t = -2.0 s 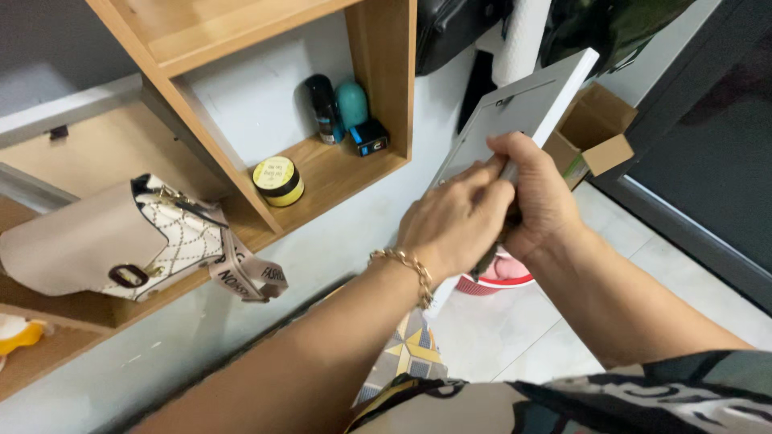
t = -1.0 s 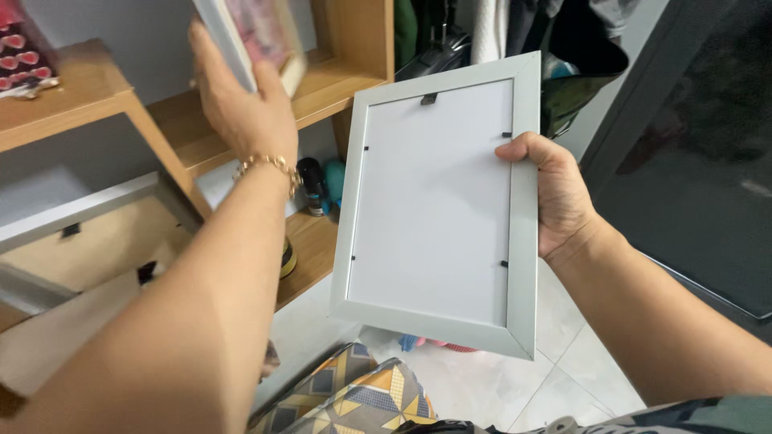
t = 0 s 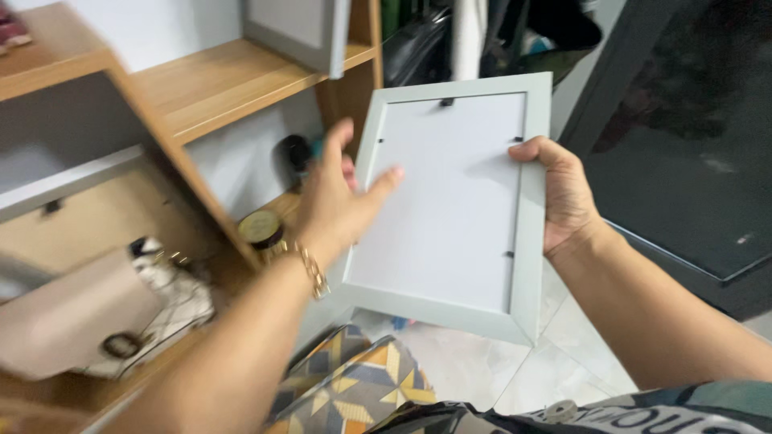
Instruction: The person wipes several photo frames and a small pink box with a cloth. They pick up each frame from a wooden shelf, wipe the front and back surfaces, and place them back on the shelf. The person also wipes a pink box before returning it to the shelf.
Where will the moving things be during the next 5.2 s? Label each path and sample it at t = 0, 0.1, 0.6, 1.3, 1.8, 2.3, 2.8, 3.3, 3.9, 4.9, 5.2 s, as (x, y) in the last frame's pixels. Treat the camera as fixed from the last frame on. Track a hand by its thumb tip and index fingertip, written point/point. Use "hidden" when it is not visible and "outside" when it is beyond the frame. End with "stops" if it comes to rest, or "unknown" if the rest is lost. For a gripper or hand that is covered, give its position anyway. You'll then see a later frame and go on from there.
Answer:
white photo frame: (444, 203) (436, 211) (382, 274) (243, 376) (251, 352) (353, 299) (358, 325) (331, 272) (334, 279) (347, 309) (358, 342)
tan striped cloth: hidden hidden hidden (191, 311) (385, 287) (403, 277) (345, 253) (349, 210) (357, 221) (367, 190) (458, 247)
left hand: (386, 166)/(334, 123) (376, 211)/(326, 174) (274, 266)/(286, 252) (221, 345)/(223, 326) (125, 317)/(165, 301) (233, 259)/(296, 278) (344, 315)/(364, 306) (357, 315)/(340, 236) (353, 328)/(354, 256) (318, 356)/(335, 283) (330, 393)/(349, 305)
right hand: (515, 151)/(477, 155) (501, 165)/(470, 166) (432, 234)/(435, 219) (228, 293)/(267, 286) (372, 225)/(358, 243) (367, 307)/(374, 269) (378, 266)/(367, 269) (372, 233)/(356, 240) (335, 252)/(332, 226) (365, 191)/(360, 179) (448, 219)/(449, 233)

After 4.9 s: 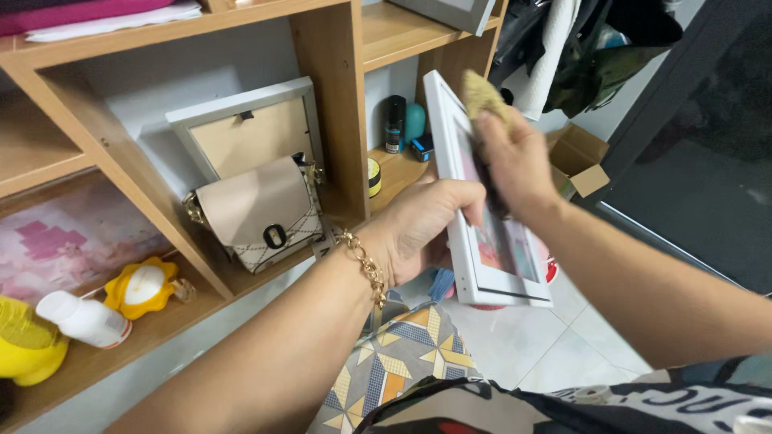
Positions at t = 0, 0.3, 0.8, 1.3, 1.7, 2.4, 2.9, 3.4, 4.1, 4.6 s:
white photo frame: (485, 199) (504, 214) (473, 86) (614, 19) outside outside outside (393, 46) stops
tan striped cloth: (485, 121) (536, 200) (538, 239) (540, 205) (530, 137) (476, 46) outside outside outside outside
left hand: (480, 215)/(484, 171) (506, 228)/(506, 180) (516, 85)/(467, 31) outside (497, 67)/(466, 66) outside outside outside outside unknown
right hand: (487, 119)/(476, 113) (532, 171)/(527, 188) (522, 225)/(548, 181) (543, 145)/(540, 141) (536, 57)/(527, 60) outside outside outside outside outside

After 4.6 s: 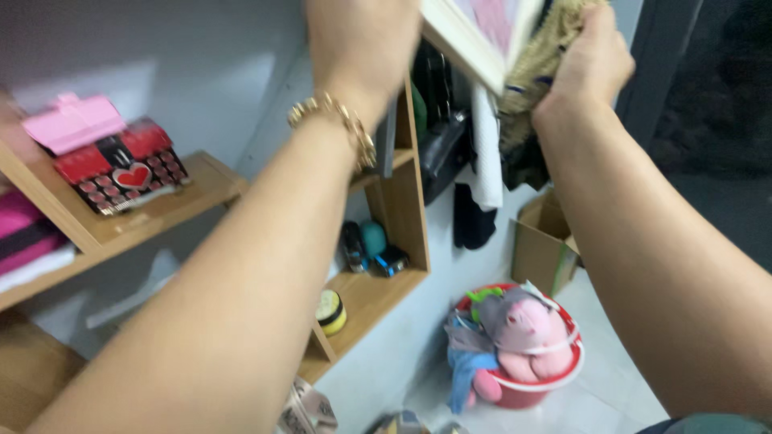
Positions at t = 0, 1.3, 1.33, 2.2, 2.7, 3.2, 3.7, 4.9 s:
cream photo frame: (476, 30) (437, 376) (432, 383) (459, 389) (424, 386) (403, 407) (380, 387) (397, 421)
tan striped cloth: (540, 66) (452, 262) (438, 268) (458, 359) (463, 284) (454, 294) (414, 306) (476, 276)
right hand: (593, 1)/(575, 10) (453, 276)/(447, 279) (445, 293)/(436, 290) (461, 402)/(451, 355) (455, 281)/(463, 275) (442, 298)/(445, 281) (399, 295)/(398, 282) (453, 225)/(447, 229)

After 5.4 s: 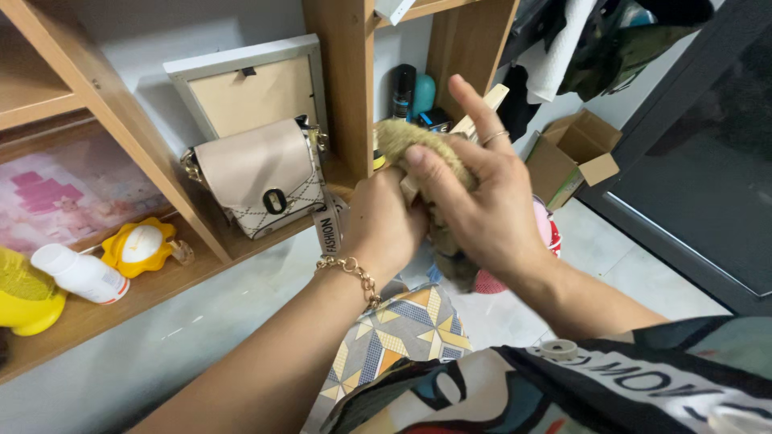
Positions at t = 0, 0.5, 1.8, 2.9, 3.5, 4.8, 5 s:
cream photo frame: (440, 181) (445, 140) (439, 212) (443, 213) (426, 238) (403, 227) (431, 214)
tan striped cloth: (428, 181) (412, 206) (485, 158) (513, 136) (477, 157) (444, 169) (480, 171)
left hand: (434, 185)/(431, 164) (412, 192)/(410, 185) (442, 177)/(432, 178) (414, 261)/(411, 222) (422, 208)/(410, 204) (426, 196)/(414, 198) (432, 206)/(414, 222)
right hand: (434, 151)/(433, 135) (408, 173)/(407, 159) (478, 103)/(469, 109) (502, 80)/(489, 93) (448, 114)/(454, 117) (445, 109)/(425, 129) (477, 111)/(467, 121)

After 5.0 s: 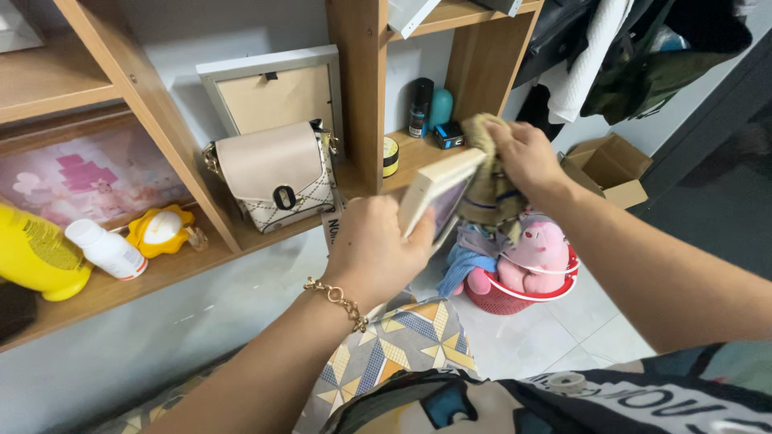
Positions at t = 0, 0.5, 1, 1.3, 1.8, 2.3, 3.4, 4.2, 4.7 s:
white photo frame: (411, 14) (411, 14) (411, 14) (411, 14) (411, 14) (411, 14) outside outside outside
cream photo frame: (432, 217) (439, 223) (469, 259) (419, 254) (386, 209) (477, 187) outside outside outside
tan striped cloth: (491, 181) (530, 183) (529, 142) (565, 137) (448, 205) (550, 263) (574, 97) (492, 10) (505, 14)
left hand: (432, 209)/(415, 224) (454, 312)/(464, 234) (434, 215)/(407, 199) (393, 217)/(385, 215) (334, 175)/(341, 196) (475, 176)/(470, 137) outside outside outside
right hand: (490, 121)/(481, 131) (513, 153)/(514, 158) (520, 158)/(482, 124) (566, 68)/(561, 81) (453, 193)/(457, 186) (521, 222)/(518, 211) (595, 9)/(586, 24) outside outside

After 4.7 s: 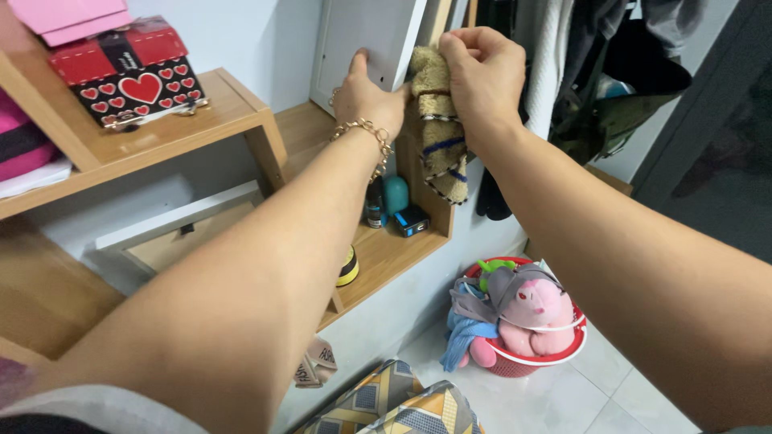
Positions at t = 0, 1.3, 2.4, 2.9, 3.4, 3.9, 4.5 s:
white photo frame: (368, 42) (380, 107) stops
tan striped cloth: (439, 121) (435, 254) (355, 391) (325, 371) (322, 380) (337, 378) (332, 420)
left hand: (411, 87)/(363, 49) (422, 225)/(413, 237) (338, 387)/(330, 349) (304, 329)/(322, 325) (314, 333)/(331, 325) (303, 363)/(299, 351) (265, 337)/(281, 387)
right hand: (448, 41)/(447, 44) (450, 204)/(446, 202) (353, 306)/(342, 325) (365, 288)/(365, 293) (333, 347)/(329, 339) (354, 319)/(355, 319) (313, 361)/(320, 371)

